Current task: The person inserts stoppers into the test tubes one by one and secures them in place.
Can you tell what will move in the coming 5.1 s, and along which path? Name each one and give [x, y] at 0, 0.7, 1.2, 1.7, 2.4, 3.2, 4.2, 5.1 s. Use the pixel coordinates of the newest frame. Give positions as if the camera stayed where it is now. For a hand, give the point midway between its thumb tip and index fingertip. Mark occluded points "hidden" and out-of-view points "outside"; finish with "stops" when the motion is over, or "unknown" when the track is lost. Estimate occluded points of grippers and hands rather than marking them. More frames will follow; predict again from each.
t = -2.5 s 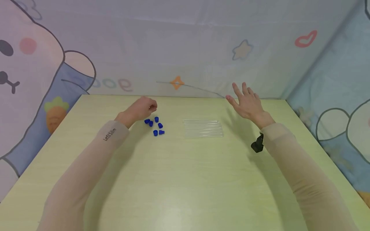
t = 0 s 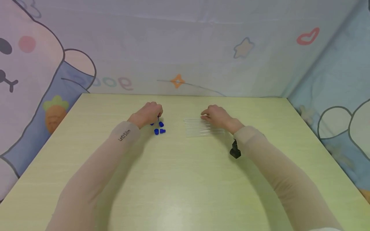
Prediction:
clear test tube: [202, 118] [202, 119] [204, 118] [208, 106] [218, 96] [228, 95] [228, 95] [223, 96]
blue stopper: [158, 119] [158, 119] [158, 119] [158, 119] [158, 119] [158, 118] [168, 106] [175, 99]
left hand: [156, 116] [157, 117] [157, 118] [157, 117] [157, 116] [157, 117] [167, 107] [174, 101]
right hand: [200, 117] [199, 119] [200, 117] [204, 108] [211, 97] [219, 96] [220, 95] [216, 97]

